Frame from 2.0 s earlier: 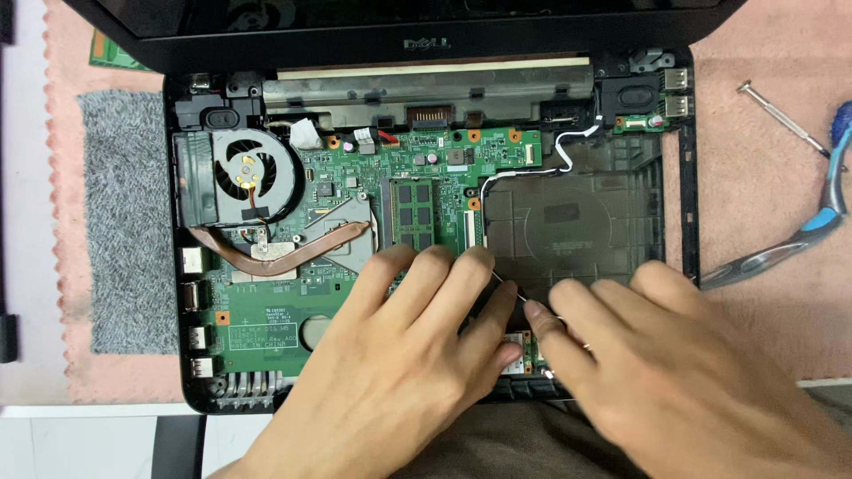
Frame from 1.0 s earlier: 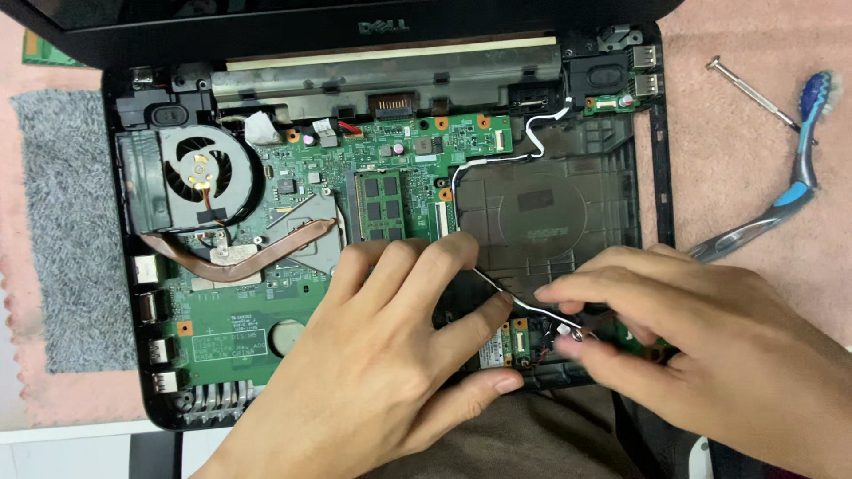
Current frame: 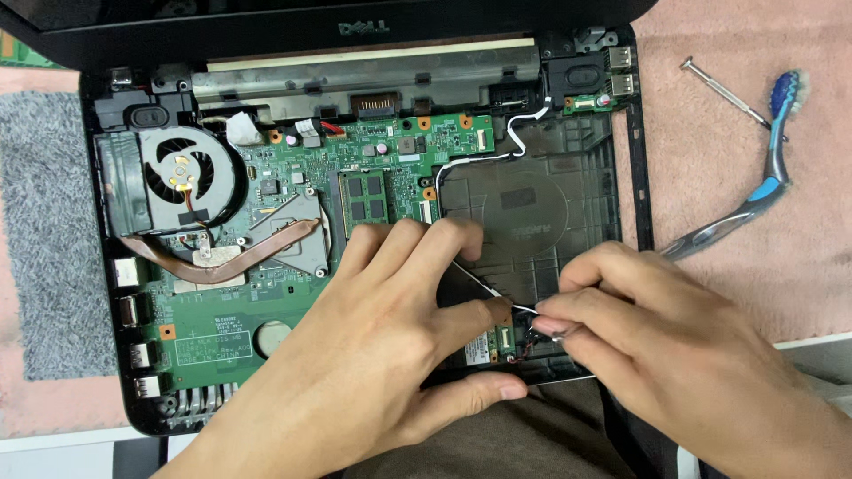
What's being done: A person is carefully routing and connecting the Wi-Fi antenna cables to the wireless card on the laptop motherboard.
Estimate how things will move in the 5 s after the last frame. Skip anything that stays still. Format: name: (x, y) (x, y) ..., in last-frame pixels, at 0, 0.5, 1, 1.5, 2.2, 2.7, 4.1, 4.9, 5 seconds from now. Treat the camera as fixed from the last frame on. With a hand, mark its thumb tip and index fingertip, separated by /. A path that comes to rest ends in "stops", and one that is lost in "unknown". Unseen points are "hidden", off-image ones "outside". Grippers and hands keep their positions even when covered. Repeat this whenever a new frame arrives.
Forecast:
black and white antenna cables: (441, 213) (442, 212) (442, 208) (438, 205) (435, 194) (435, 192) (441, 224) stops
small silver precision screwdriver: (562, 334) (555, 344) (571, 370) (563, 353) (579, 349) (584, 358) (597, 365) (586, 353) (599, 372)
left hand: (525, 387)/(500, 312) (523, 393)/(494, 310) (523, 388)/(476, 319) (517, 396)/(470, 336) (488, 382)/(501, 324) (492, 385)/(486, 322) (550, 375)/(511, 300) stops
right hand: (565, 325)/(547, 312) (590, 302)/(563, 309) (605, 329)/(545, 306) (558, 332)/(540, 326) (549, 328)/(550, 322) (544, 314)/(546, 317) (568, 311)/(559, 319) (570, 302)/(562, 293) (587, 312)/(564, 314)

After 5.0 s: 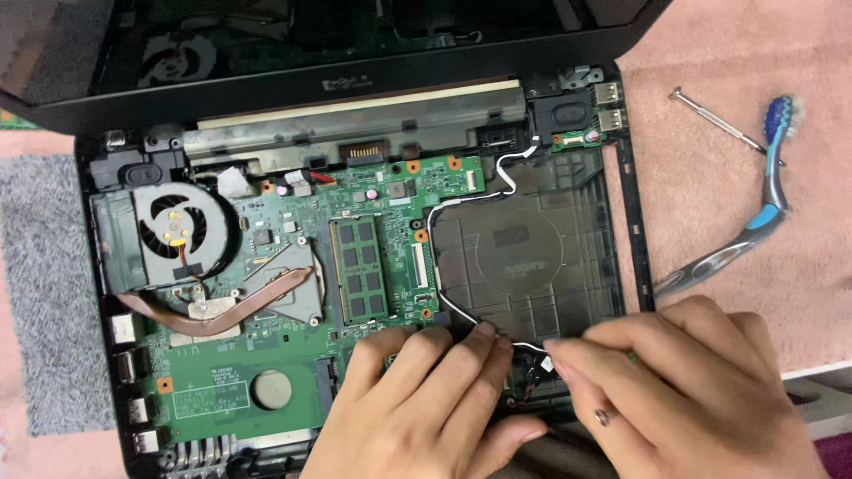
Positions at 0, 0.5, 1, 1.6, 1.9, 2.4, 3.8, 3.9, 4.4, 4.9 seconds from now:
black and white antenna cables: (435, 263) (434, 264) (439, 268) (437, 266) (436, 265) (436, 264) (421, 290) (421, 292) (430, 284) (436, 264)
small silver precision screwdriver: (603, 416) (639, 425) (645, 431) (594, 456) (578, 419) (599, 423) outside outside outside (624, 453)
left hand: (545, 425)/(503, 344) (552, 415)/(516, 325) (557, 415)/(519, 339) (547, 410)/(515, 339) (538, 405)/(509, 345) (529, 382)/(504, 351) (455, 402)/(461, 392) (465, 442)/(461, 424) (487, 414)/(473, 419) (489, 383)/(480, 390)
right hand: (588, 352)/(564, 354) (586, 382)/(578, 340) (585, 372)/(577, 368) (587, 392)/(543, 363) (564, 405)/(540, 356) (574, 385)/(568, 369) (503, 407)/(501, 414) (498, 413)/(502, 413) (555, 396)/(559, 392) (543, 388)/(537, 374)

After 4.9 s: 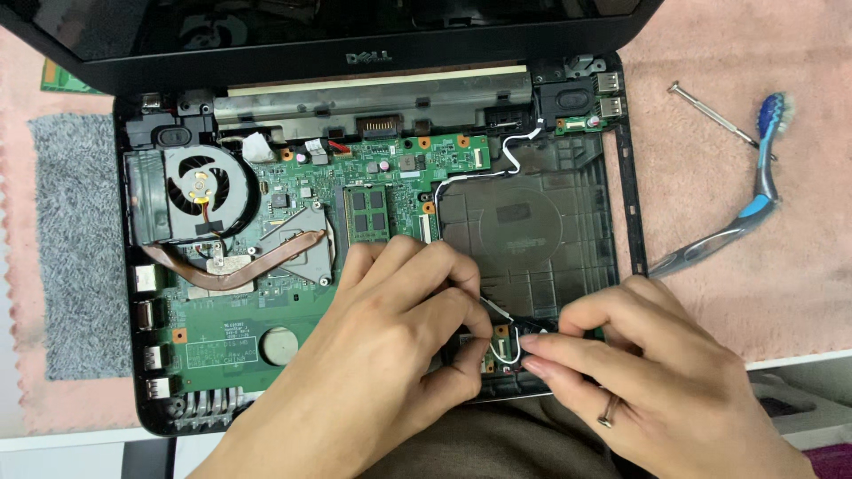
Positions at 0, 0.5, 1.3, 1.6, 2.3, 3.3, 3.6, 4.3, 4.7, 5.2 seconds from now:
black and white antenna cables: (439, 233) (441, 228) (440, 208) (440, 209) (440, 211) (440, 240) stops
small silver precision screwdriver: (608, 412) (604, 408) (583, 397) (595, 405) (603, 422) (542, 387) (542, 386) (671, 384) (599, 413) (578, 407)
left hand: (484, 343)/(474, 347) (489, 343)/(491, 351) (491, 348)/(495, 350) (493, 349)/(497, 353) (498, 344)/(500, 342) (469, 357)/(456, 336) (459, 371)/(479, 338) (471, 358)/(460, 363) (476, 396)/(491, 341) (476, 422)/(491, 369)
right hand: (535, 355)/(529, 339) (591, 342)/(530, 344) (532, 374)/(544, 317) (539, 365)/(547, 318) (526, 356)/(526, 351) (507, 345)/(515, 352) (501, 349)/(508, 356) (588, 355)/(574, 327) (573, 382)/(556, 364) (561, 391)/(530, 363)

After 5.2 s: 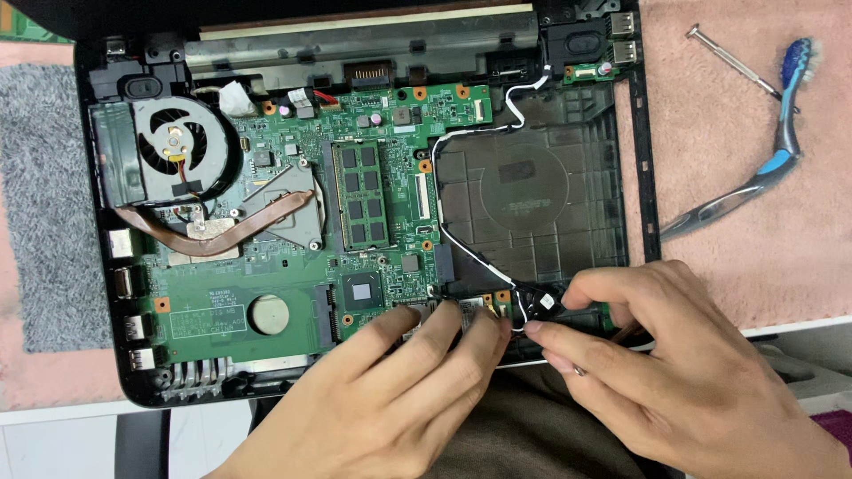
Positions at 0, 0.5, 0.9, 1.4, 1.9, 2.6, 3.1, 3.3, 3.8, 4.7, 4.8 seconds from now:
small silver precision screwdriver: (580, 370) (583, 376) (657, 362) (598, 346) (585, 315) (554, 316) (540, 329) (551, 330) (602, 338) (588, 351) (597, 358)
left hand: (474, 385)/(489, 332) (488, 372)/(492, 336) (489, 371)/(502, 325) (470, 384)/(486, 340) (458, 385)/(486, 334) (452, 378)/(466, 344) (451, 377)/(467, 337) (447, 383)/(471, 338) (461, 377)/(476, 341) (456, 380)/(474, 344) (455, 381)/(477, 342)
right hand: (562, 355)/(530, 326) (564, 359)/(536, 328) (608, 299)/(588, 287) (580, 316)/(554, 284) (563, 320)/(564, 307) (564, 318)/(554, 298) (544, 336)/(515, 312) (570, 317)/(527, 316) (551, 302)/(574, 292) (518, 311)/(518, 315) (523, 316)/(518, 318)

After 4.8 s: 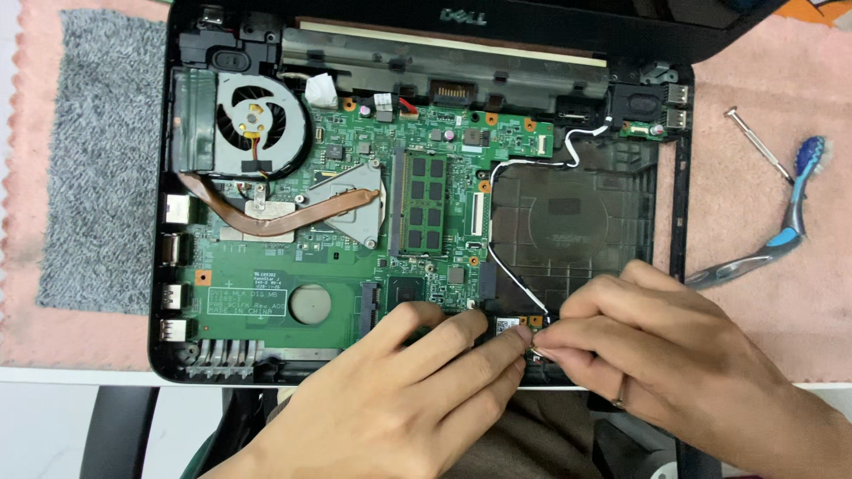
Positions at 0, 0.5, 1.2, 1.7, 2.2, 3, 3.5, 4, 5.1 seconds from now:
small silver precision screwdriver: (620, 395) (605, 384) (624, 376) (640, 421) (644, 413) (587, 381) (605, 383) (599, 380) (580, 403)
left hand: (501, 399)/(516, 364) (500, 399)/(515, 361) (548, 398)/(531, 355) (552, 351)/(528, 356) (532, 323)/(519, 342) (545, 376)/(510, 373) (530, 340)/(533, 331) (536, 344)/(536, 348) (510, 404)/(525, 361)
right hand: (551, 346)/(547, 347) (569, 337)/(557, 349) (563, 325)/(562, 334) (581, 350)/(573, 347) (594, 350)/(582, 348) (574, 341)/(547, 327) (558, 332)/(555, 334) (552, 348)/(549, 334) (560, 355)/(546, 365)

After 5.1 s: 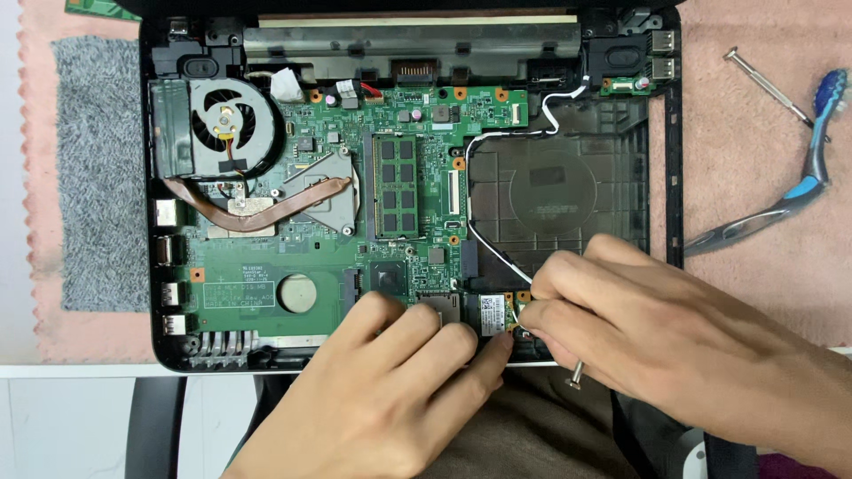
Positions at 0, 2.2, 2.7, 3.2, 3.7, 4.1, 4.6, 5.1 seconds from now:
small silver precision screwdriver: (576, 375) (779, 226) (705, 299) (646, 336) (625, 334) (623, 328) (554, 282) (589, 296)
right hand: (555, 328)/(540, 339) (827, 210)/(787, 207) (734, 301)/(685, 291) (677, 334)/(634, 330) (658, 336)/(614, 327) (649, 328)/(608, 317) (546, 290)/(545, 292) (594, 292)/(576, 288)

